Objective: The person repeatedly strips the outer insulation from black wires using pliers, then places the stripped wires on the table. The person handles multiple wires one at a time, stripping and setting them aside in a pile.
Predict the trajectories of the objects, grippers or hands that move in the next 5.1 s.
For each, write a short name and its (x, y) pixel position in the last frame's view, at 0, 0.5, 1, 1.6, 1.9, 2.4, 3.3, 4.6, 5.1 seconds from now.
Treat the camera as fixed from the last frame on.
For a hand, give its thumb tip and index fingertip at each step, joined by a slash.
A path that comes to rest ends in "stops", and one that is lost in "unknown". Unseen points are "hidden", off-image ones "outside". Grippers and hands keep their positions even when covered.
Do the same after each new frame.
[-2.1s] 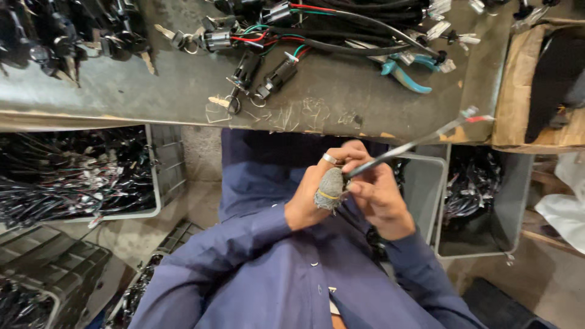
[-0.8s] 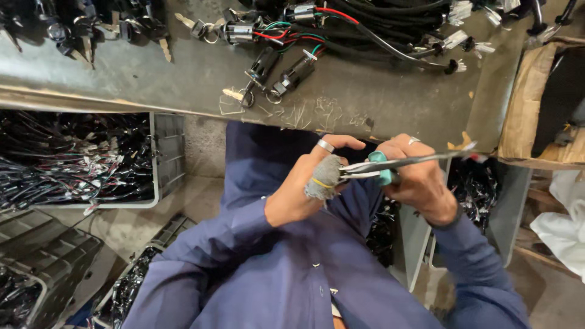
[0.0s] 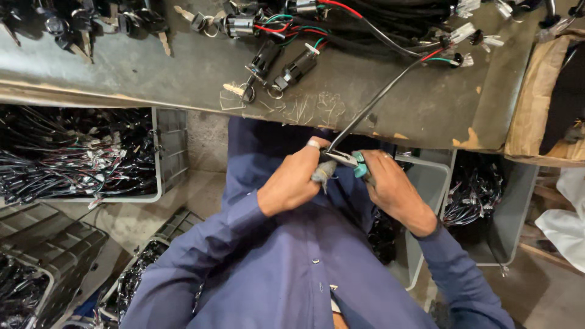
teal-handled needle-nose pliers: (358, 164) (353, 168) (347, 176) (342, 176) (356, 180) (384, 120) (421, 75) stops
ignition switch with black cable: (355, 122) (353, 119) (353, 124) (352, 125) (369, 141) outside hidden hidden hidden
ignition switch with black cable: (361, 18) (361, 18) (361, 18) (361, 18) (361, 18) (361, 18) (411, 157) (391, 156) (386, 147)
left hand: (331, 165)/(328, 148) (321, 165)/(321, 146) (308, 166)/(313, 141) (310, 167)/(314, 139) (337, 180)/(344, 158) (88, 26)/outside (365, 181)/(370, 168) (342, 168)/(346, 138) (341, 170)/(341, 143)
right hand: (365, 180)/(359, 152) (360, 179)/(352, 160) (343, 192)/(345, 169) (345, 191)/(340, 168) (344, 179)/(343, 165) (380, 141)/(395, 115) outside/(555, 95) (353, 161)/(359, 151) (357, 159)/(364, 134)

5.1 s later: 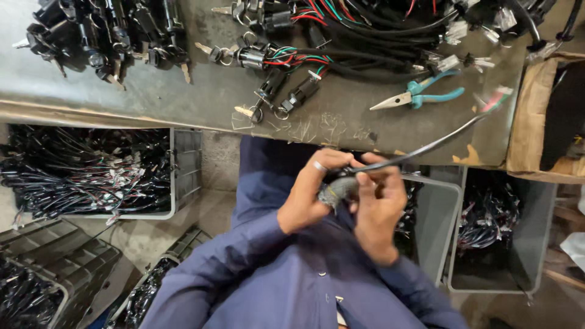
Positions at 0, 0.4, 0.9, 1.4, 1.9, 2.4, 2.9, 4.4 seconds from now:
teal-handled needle-nose pliers: (415, 97) (415, 97) (415, 97) (427, 119) (361, 187) (359, 181) (355, 183) (348, 181)
ignition switch with black cable: (384, 164) (366, 150) (392, 170) (353, 116) (374, 166) (354, 136) (349, 137) (355, 142)
left hand: (342, 186)/(342, 161) (338, 175)/(339, 149) (362, 173)/(363, 154) (324, 141)/(327, 137) (335, 184)/(344, 159) (326, 181)/(331, 157) (326, 180)/(323, 166) (308, 190)/(318, 139)
right hand: (358, 176)/(365, 153) (338, 197)/(339, 169) (355, 195)/(354, 179) (417, 128)/(439, 122) (361, 193)/(361, 171) (364, 194)/(361, 167) (364, 196)/(351, 173) (342, 188)/(343, 173)

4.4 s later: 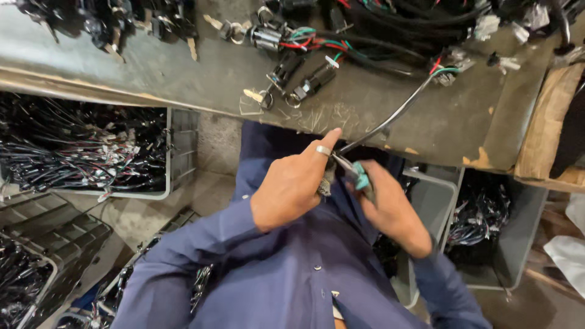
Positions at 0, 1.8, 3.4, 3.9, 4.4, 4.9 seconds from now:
teal-handled needle-nose pliers: (359, 175) (418, 118) (443, 115) stops
ignition switch with black cable: hidden outside outside (411, 123) (397, 115) (364, 116)
ignition switch with black cable: hidden hidden (431, 49) (419, 42) stops
left hand: (316, 182)/(331, 129) outside outside (369, 167)/(379, 148) (350, 135)/(378, 143) (370, 152)/(375, 140)
right hand: (349, 180)/(352, 165) (410, 130)/(429, 106) (454, 38)/(452, 32) (433, 108)/(417, 94) (414, 103)/(399, 86) (390, 155)/(408, 144)

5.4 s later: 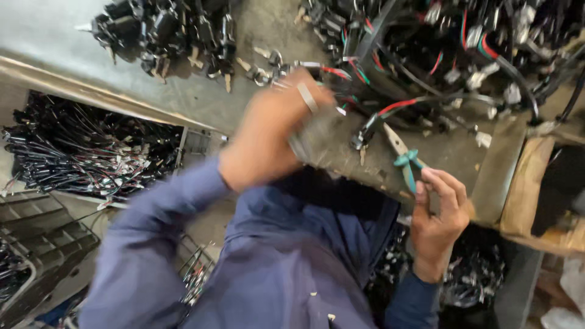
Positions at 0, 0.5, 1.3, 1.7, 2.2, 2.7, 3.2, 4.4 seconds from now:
teal-handled needle-nose pliers: (407, 160) (408, 167) (419, 147) (419, 147) (419, 147) (419, 147) (419, 147) (432, 184)
ignition switch with black cable: (416, 101) (416, 101) (406, 216) (411, 236) (411, 188) (407, 209) (394, 171) (377, 146)
right hand: (418, 180)/(426, 171) (407, 186)/(417, 162) (552, 192)/(515, 191) (569, 223)/(521, 218) (390, 195)/(390, 188) (373, 203)/(379, 199) (361, 214)/(365, 190) (405, 192)/(426, 185)

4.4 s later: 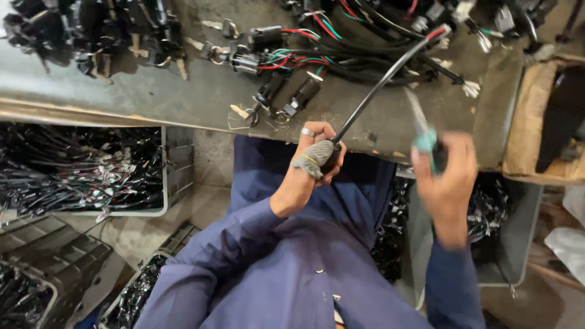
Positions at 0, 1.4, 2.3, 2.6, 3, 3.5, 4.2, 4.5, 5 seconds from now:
teal-handled needle-nose pliers: (426, 140) (360, 178) (349, 185) (355, 195) (354, 180) (398, 129) (435, 96) stops
ignition switch with black cable: (360, 110) (359, 128) (358, 131) (372, 158) (350, 134) hidden hidden hidden hidden
ignition switch with black cable: (313, 53) (313, 53) (313, 53) (313, 53) (313, 53) (315, 59) (383, 178) (404, 182) (399, 155)
left hand: (330, 145)/(330, 136) (336, 173)/(333, 162) (314, 179)/(319, 152) (341, 210)/(353, 186) (313, 187)/(310, 144) (240, 89)/(256, 48) (358, 201)/(362, 186) (371, 209)/(376, 194) (349, 181)/(353, 164)
right hand: (399, 153)/(420, 142) (370, 192)/(361, 166) (346, 201)/(348, 180) (339, 195)/(334, 181) (353, 190)/(350, 174) (405, 139)/(414, 113) (506, 162)/(461, 169) (530, 155)/(486, 160) (365, 168)/(363, 162)

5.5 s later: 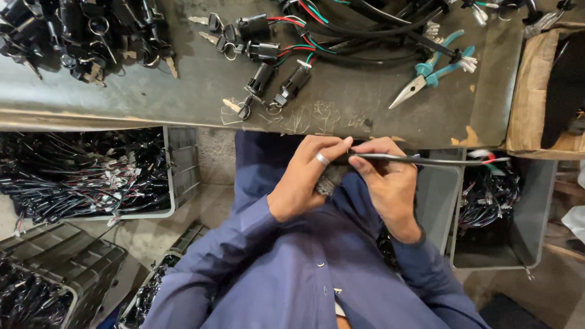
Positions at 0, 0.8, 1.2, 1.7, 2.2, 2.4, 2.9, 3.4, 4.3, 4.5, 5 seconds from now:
teal-handled needle-nose pliers: (427, 75) (427, 75) (427, 75) (431, 93) (361, 178) (372, 176) (361, 171) (357, 170) (355, 173) stops
ignition switch with black cable: (388, 158) (364, 119) (400, 155) (371, 106) (385, 128) (385, 159) (347, 112) (346, 118) (343, 119) stops
left hand: (336, 179)/(350, 141) (337, 163)/(337, 133) (359, 168)/(368, 150) (343, 144)/(342, 139) (343, 152)/(350, 136) (348, 177)/(355, 154) (326, 174)/(330, 154) (329, 167)/(324, 160) (329, 168)/(325, 156) (329, 167)/(324, 156) (319, 171)/(316, 151)
right hand: (355, 162)/(360, 154) (339, 181)/(337, 155) (359, 186)/(357, 173) (407, 106)/(439, 78) (352, 199)/(355, 165) (372, 180)/(370, 157) (366, 186)/(360, 156) (366, 182)/(354, 161) (363, 183)/(353, 163) (359, 184)/(351, 165) (354, 183)/(350, 171)

